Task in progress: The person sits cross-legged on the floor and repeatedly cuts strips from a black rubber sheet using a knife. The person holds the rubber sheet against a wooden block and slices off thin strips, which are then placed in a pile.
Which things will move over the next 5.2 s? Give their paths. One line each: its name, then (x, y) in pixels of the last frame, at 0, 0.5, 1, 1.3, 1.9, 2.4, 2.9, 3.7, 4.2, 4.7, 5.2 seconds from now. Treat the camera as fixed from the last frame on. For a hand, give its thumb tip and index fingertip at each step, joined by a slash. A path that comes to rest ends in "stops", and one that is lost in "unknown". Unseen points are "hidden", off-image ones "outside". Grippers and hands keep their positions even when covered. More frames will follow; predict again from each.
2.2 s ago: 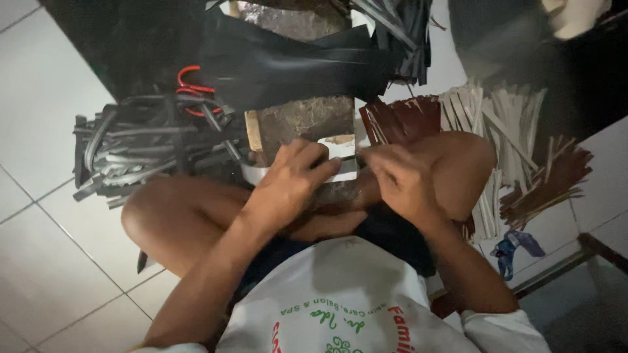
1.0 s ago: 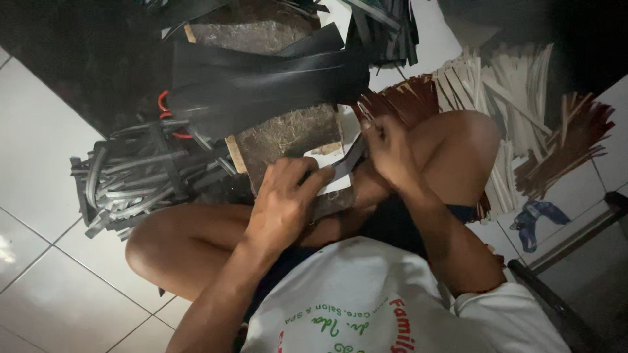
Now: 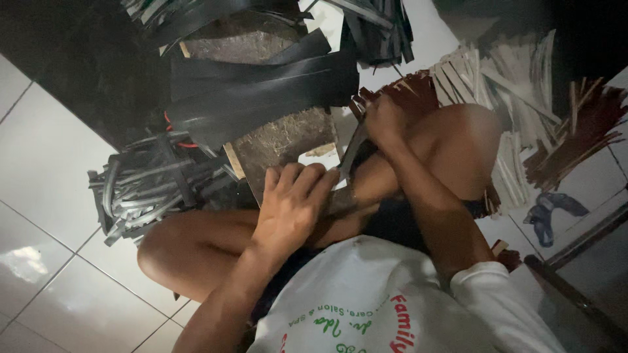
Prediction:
black rubber strip with grey underside: (347, 163) (424, 111) (282, 200) (283, 190) (285, 193) (292, 192) (292, 190) (324, 171) (340, 165) (347, 158) (351, 151)
left hand: (321, 194)/(334, 170) (357, 199)/(355, 176) (295, 206)/(300, 163) (322, 198)/(310, 165) (317, 198)/(325, 174) (325, 189)/(332, 165) (312, 191)/(320, 170) (312, 189)/(325, 166) (316, 187)/(328, 165) (319, 187)/(331, 166) (323, 191)/(335, 167)
right hand: (367, 98)/(374, 101) (536, 83)/(535, 84) (364, 186)/(360, 169) (345, 174)/(337, 162) (352, 169)/(341, 166) (351, 150)/(350, 146) (346, 140)/(345, 143) (360, 117)/(358, 126) (365, 107)/(367, 113) (365, 101)/(370, 106) (369, 90)/(375, 95)

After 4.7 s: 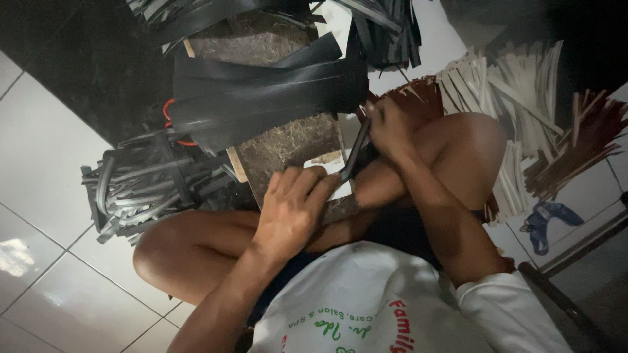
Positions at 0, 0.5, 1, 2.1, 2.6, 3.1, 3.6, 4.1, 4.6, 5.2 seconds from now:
black rubber strip with grey underside: (350, 164) (354, 157) (384, 126) hidden hidden hidden hidden hidden hidden hidden
black rubber strip with grey underside: hidden hidden hidden hidden hidden (280, 193) (277, 192) (281, 203) (288, 201) (294, 208)
left hand: (323, 196)/(336, 175) (327, 200)/(341, 176) (355, 185)/(350, 169) (267, 121)/(266, 91) (262, 144)/(262, 125) (321, 199)/(315, 180) (227, 177)/(218, 167) (329, 203)/(328, 180) (323, 209)/(328, 187) (324, 207)/(331, 191)
right hand: (369, 105)/(374, 110) (374, 94)/(380, 99) (442, 63)/(442, 67) (342, 98)/(341, 80) (343, 113)/(344, 94) (353, 192)/(343, 178) (343, 179)/(333, 165) (348, 184)/(342, 169) (366, 185)/(350, 178) (358, 156)/(353, 160)

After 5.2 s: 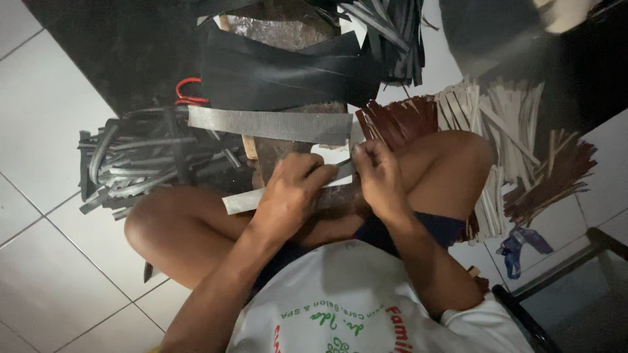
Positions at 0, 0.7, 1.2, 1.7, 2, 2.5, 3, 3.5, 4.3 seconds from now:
black rubber strip with grey underside: (292, 187) (325, 178) (343, 176) (351, 165) (360, 155) (401, 216) (296, 185) (296, 183) (297, 179)
left hand: (322, 186)/(332, 170) (321, 184)/(337, 169) (325, 188)/(341, 167) (330, 188)/(344, 168) (343, 185)/(353, 172) (373, 184)/(376, 162) (325, 195)/(323, 165) (336, 187)/(338, 169) (326, 188)/(339, 170)
right hand: (357, 149)/(352, 154) (371, 132)/(369, 139) (372, 122)/(373, 129) (370, 111)/(377, 116) (389, 94)/(395, 98) (404, 285)/(417, 273) (364, 181)/(360, 167) (364, 176)/(352, 162) (374, 175)/(352, 167)

